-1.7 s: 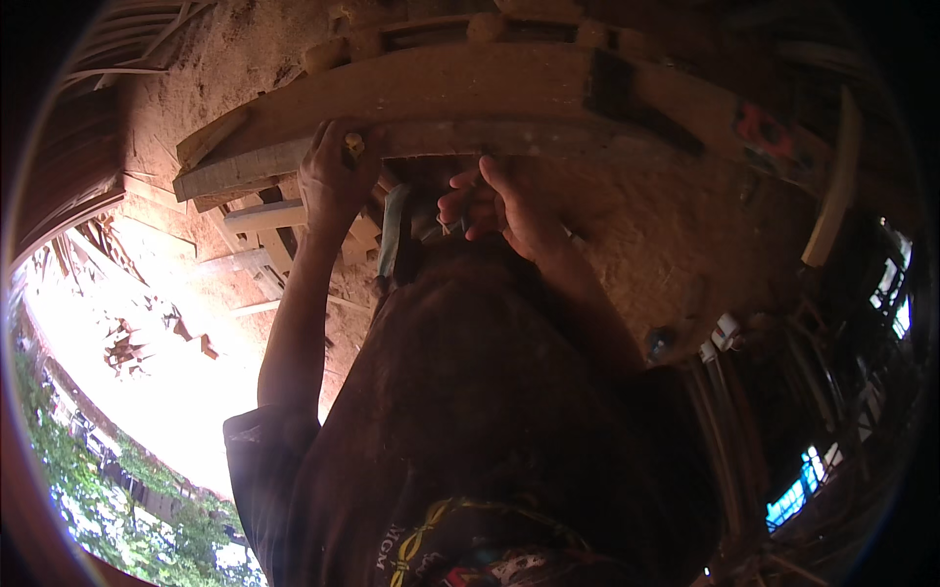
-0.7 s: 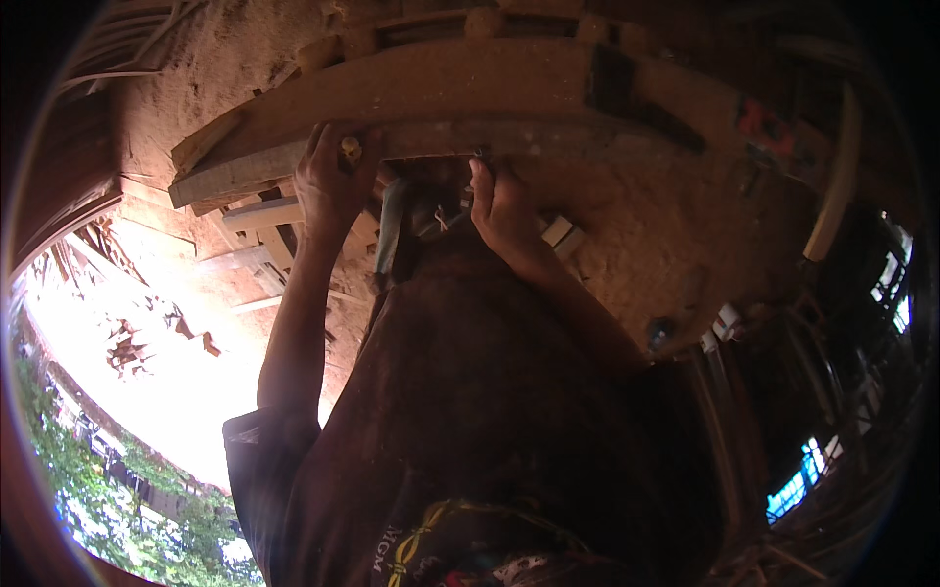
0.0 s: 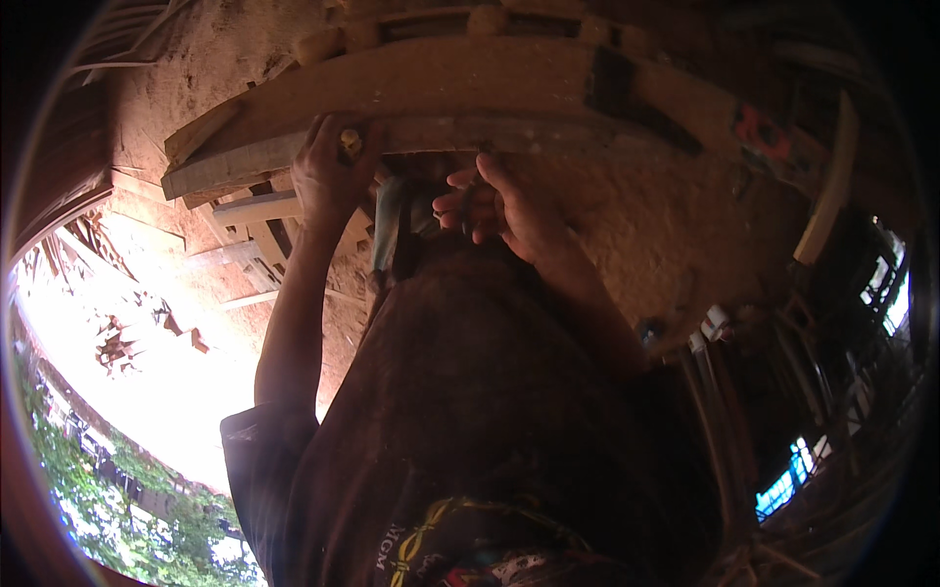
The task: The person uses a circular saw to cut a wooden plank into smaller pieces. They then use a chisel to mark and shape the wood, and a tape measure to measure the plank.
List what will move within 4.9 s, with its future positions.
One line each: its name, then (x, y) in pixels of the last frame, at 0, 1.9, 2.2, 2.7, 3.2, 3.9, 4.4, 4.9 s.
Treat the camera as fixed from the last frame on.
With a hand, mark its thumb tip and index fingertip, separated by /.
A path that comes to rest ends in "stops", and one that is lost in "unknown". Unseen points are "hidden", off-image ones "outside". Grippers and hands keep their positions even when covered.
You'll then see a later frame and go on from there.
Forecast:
small black pliers: (468, 210) (489, 187) (488, 157) (470, 212) (472, 205) (479, 186) (478, 153) (474, 203)
left hand: (376, 127)/(360, 118) (385, 135)/(366, 128) (382, 129)/(364, 122) (380, 124)/(363, 120) (381, 127)/(365, 120) (377, 131)/(361, 125) (392, 154)/(359, 121) (396, 156)/(362, 121)
right hand: (487, 152)/(457, 182) (488, 156)/(474, 194) (478, 155)/(477, 188) (484, 152)/(462, 181) (490, 149)/(466, 178) (483, 147)/(462, 184) (473, 149)/(460, 172) (470, 172)/(455, 185)

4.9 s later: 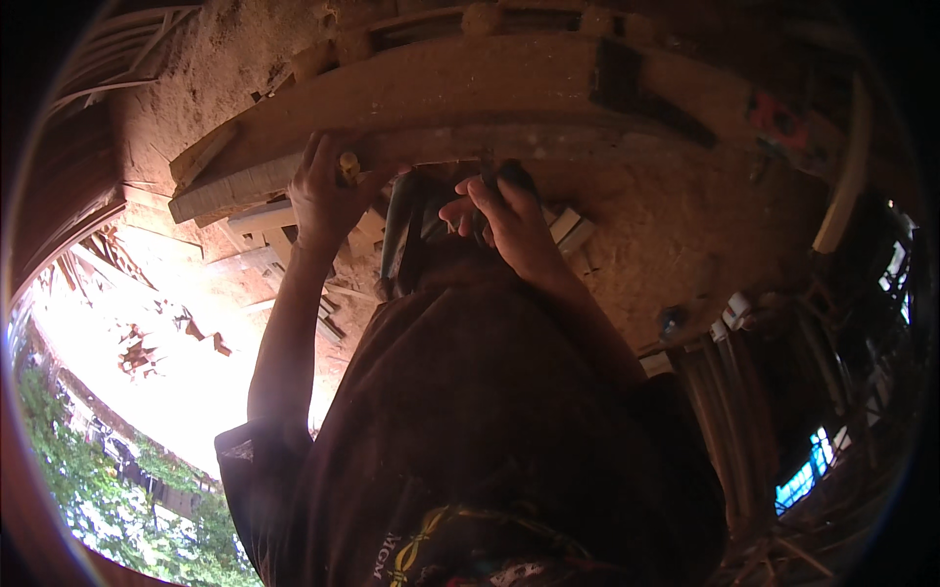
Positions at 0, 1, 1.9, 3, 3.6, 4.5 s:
yellow-handled chisel: (350, 166) (352, 170) (353, 173) (437, 215) (444, 175) (444, 173)
small black pliers: (480, 210) (475, 214) (481, 205) (476, 268) (477, 230) (480, 218)
left hand: (399, 166)/(360, 134) (403, 167)/(361, 136) (405, 172)/(362, 139) (472, 226)/(468, 221) (475, 172)/(477, 180) (480, 166)/(473, 186)
right hand: (474, 179)/(460, 192) (485, 163)/(460, 179) (480, 166)/(462, 194) (462, 244)/(448, 253) (498, 170)/(453, 186) (498, 163)/(466, 176)

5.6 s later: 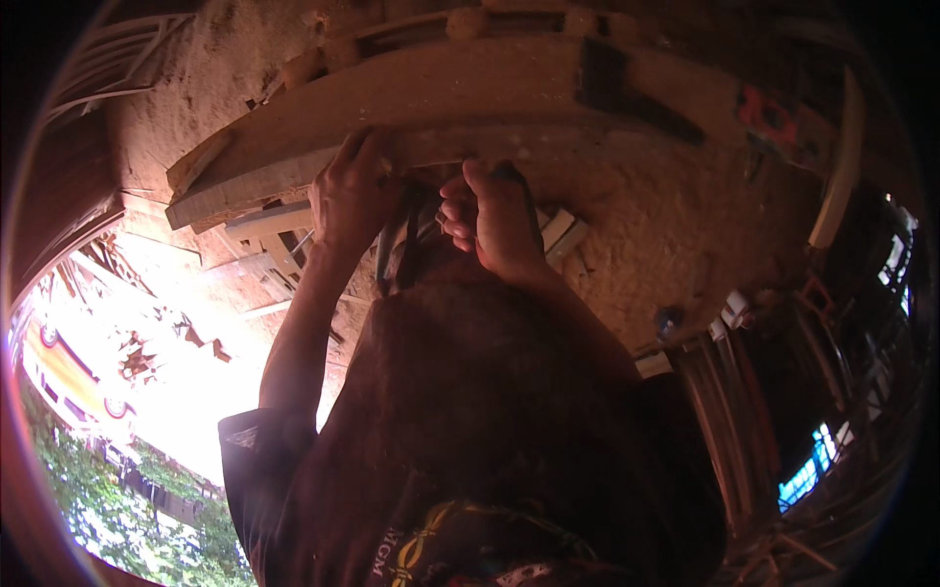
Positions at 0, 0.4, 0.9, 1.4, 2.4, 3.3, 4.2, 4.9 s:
yellow-handled chisel: (386, 170) (385, 169) (383, 167) (444, 161) (608, 166) (583, 144) (573, 140) (574, 102)
square-headed hammer: (621, 91) (621, 91) (621, 91) (621, 91) (618, 81) (788, 190) (699, 184) (666, 107)
small black pliers: (472, 198) (463, 156) (468, 207) (705, 104) hidden (702, 149) stops
long grey wooden plank: (417, 145) (417, 145) (417, 145) (417, 145) (417, 145) (417, 145) (417, 145) (423, 125)
left hand: (398, 163)/(390, 129) (385, 162)/(381, 126) (391, 163)/(383, 127) (434, 178)/(402, 136) (658, 142)/(639, 158) (637, 114)/(602, 137) (603, 98)/(583, 129) (622, 70)/(597, 92)
right hand: (471, 160)/(450, 194) (462, 157)/(449, 188) (475, 164)/(450, 191) (693, 99)/(700, 93) (646, 108)/(638, 82) (714, 125)/(725, 132) (647, 130)/(664, 127) (648, 119)/(654, 96)

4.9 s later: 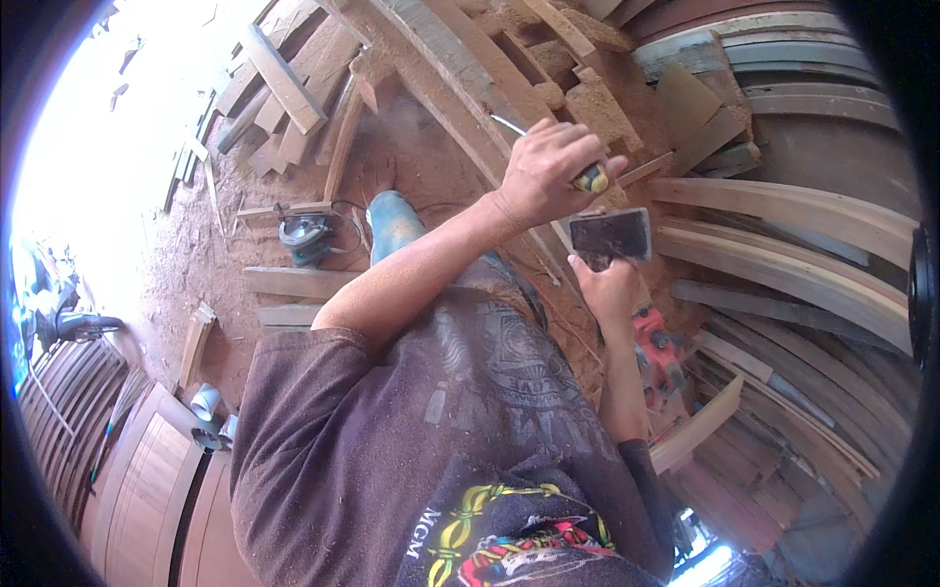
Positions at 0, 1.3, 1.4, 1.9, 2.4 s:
yellow-handled chisel: (570, 166) (458, 27) (467, 29) (452, 29) (472, 28)
square-headed hammer: (608, 239) (612, 231) (611, 213) (641, 138) (656, 129)
long grey wooden plank: (482, 85) (507, 120) stops
left hand: (616, 176)/(590, 172) (504, 3)/(490, 35) (511, 6)/(494, 36) (503, 1)/(488, 33) (520, 10)/(499, 44)
right hand: (572, 261)/(589, 253) (573, 255)/(592, 251) (579, 243)/(598, 233) (597, 166)/(615, 155) (606, 153)/(624, 144)

